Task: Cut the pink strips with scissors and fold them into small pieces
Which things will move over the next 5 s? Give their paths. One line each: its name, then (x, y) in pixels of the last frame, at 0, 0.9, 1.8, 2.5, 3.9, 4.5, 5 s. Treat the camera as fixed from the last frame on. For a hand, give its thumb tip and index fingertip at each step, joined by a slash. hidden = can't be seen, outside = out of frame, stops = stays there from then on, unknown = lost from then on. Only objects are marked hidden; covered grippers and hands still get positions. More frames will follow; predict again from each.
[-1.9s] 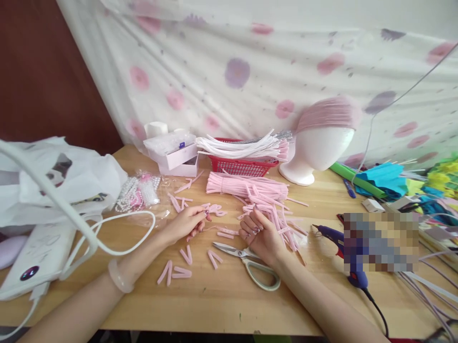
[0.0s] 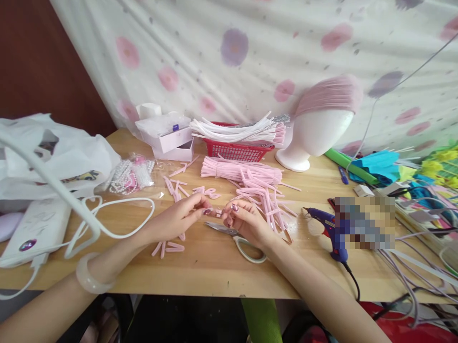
short folded pink pipe cleaner: (203, 212) (197, 204) (195, 204) (215, 217) (220, 239) (223, 233) (226, 228)
left hand: (208, 208)/(208, 212) (218, 200)/(220, 202) (218, 199)/(221, 201) (240, 218)/(242, 215) (243, 231)/(246, 238) (231, 223)/(220, 246) (251, 217)/(252, 222)
right hand: (232, 208)/(228, 213) (239, 203)/(221, 207) (278, 206)/(220, 204) (247, 211)/(218, 221) unknown

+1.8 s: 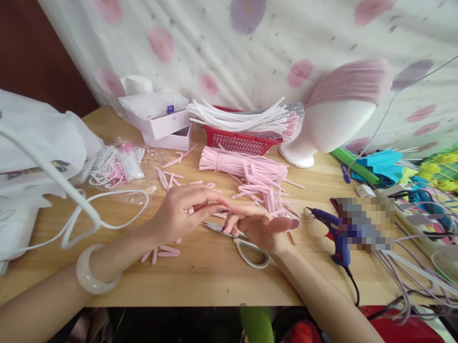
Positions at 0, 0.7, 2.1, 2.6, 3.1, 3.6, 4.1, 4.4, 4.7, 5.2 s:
short folded pink pipe cleaner: (193, 209) (219, 227) (225, 258) (229, 249) (232, 242) (230, 257) (231, 294) (218, 260) (209, 234) (197, 202)
left hand: (222, 203)/(225, 205) (249, 229)/(252, 226) (254, 247)/(257, 258) (241, 240)/(226, 270) (263, 229)/(266, 237) (259, 243)/(259, 253) (279, 290)/(268, 298) (285, 329)/(274, 322) (278, 297)/(235, 308) (223, 199)/(222, 201)
right hand: (298, 218)/(225, 210) (259, 222)/(220, 225) unknown

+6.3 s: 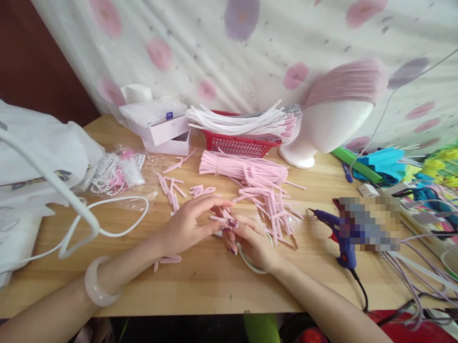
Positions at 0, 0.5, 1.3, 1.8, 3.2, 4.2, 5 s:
short folded pink pipe cleaner: (220, 221) (228, 225) (233, 232) (222, 236) (224, 237) (224, 237) (221, 224)
left hand: (229, 223)/(235, 209) (222, 222)/(224, 226) (222, 235)/(219, 239) (216, 235)/(213, 251) (214, 237)/(216, 248) (216, 237)/(214, 252) (219, 222)/(209, 234)
right hand: (228, 221)/(233, 242) (233, 228)/(246, 241) (233, 234)/(238, 249) (227, 240)/(228, 255) (225, 236)/(232, 255) (227, 235)/(235, 251) (223, 227)/(227, 242)

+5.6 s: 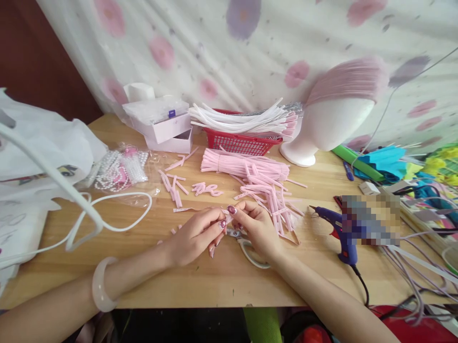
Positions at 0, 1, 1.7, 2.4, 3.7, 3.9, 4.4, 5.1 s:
left hand: (226, 221)/(220, 234) (225, 225)/(222, 238) (221, 222)/(220, 235) (231, 218)/(228, 229) (232, 225)/(231, 210) (230, 225)/(237, 207) (227, 221)/(233, 215) (220, 213)/(225, 221)
right hand: (230, 207)/(234, 218) (234, 216)/(240, 219) (231, 214)/(236, 218) (238, 206)/(239, 214) (242, 201)/(241, 217) (236, 203)/(237, 220) (233, 206)/(236, 220) (235, 202)/(236, 215)

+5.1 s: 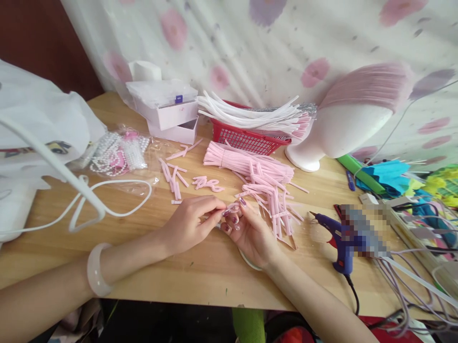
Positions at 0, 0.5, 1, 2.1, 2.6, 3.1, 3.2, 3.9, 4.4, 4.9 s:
short folded pink pipe cleaner: (232, 209) (231, 208) (229, 203) (206, 181) stops
short folded pink pipe cleaner: (174, 224) (174, 224) (174, 224) (174, 224) (184, 210) (229, 207) (230, 207) (228, 220) (227, 228) (223, 224)
left hand: (222, 211)/(226, 219) (222, 212)/(225, 220) (221, 207)/(223, 213) (184, 193)/(186, 195) (185, 208)/(181, 211) (230, 208)/(228, 210) (230, 208)/(227, 208) (222, 219)/(221, 221) (218, 228)/(214, 242) (222, 223)/(216, 235)
right hand: (240, 201)/(238, 214) (240, 201)/(236, 215) (243, 196)/(236, 207) (259, 190)/(253, 205) (247, 194)/(244, 212) (241, 197)/(239, 219) (240, 197)/(240, 220) (233, 224)/(235, 232) (231, 230)/(234, 245) (230, 234)/(235, 246)

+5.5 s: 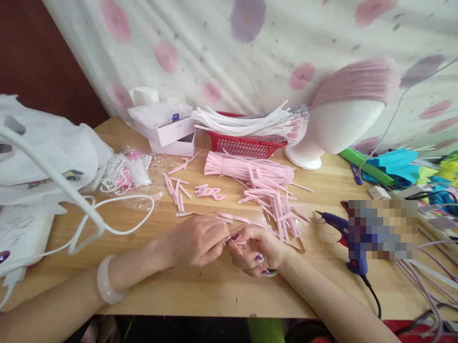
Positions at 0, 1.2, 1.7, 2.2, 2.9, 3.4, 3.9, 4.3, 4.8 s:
short folded pink pipe cleaner: (230, 239) (235, 236) (228, 230) (232, 242) (230, 217) (231, 217) (229, 219) (232, 218) (236, 219)
left hand: (221, 236)/(220, 249) (223, 240)/(229, 248) (226, 223)/(223, 233) (224, 241)/(225, 256) (229, 213)/(221, 227) (231, 215)/(226, 225) (221, 224)/(218, 229) (232, 219)/(231, 228) (231, 221)/(228, 233)
right hand: (236, 241)/(240, 251) (239, 239)/(245, 247) (232, 242)/(243, 246) (239, 243)/(243, 257) (235, 217)/(235, 232) (236, 212)/(239, 221) (228, 221)/(239, 227) (237, 214)/(235, 226) (245, 213)/(244, 234)

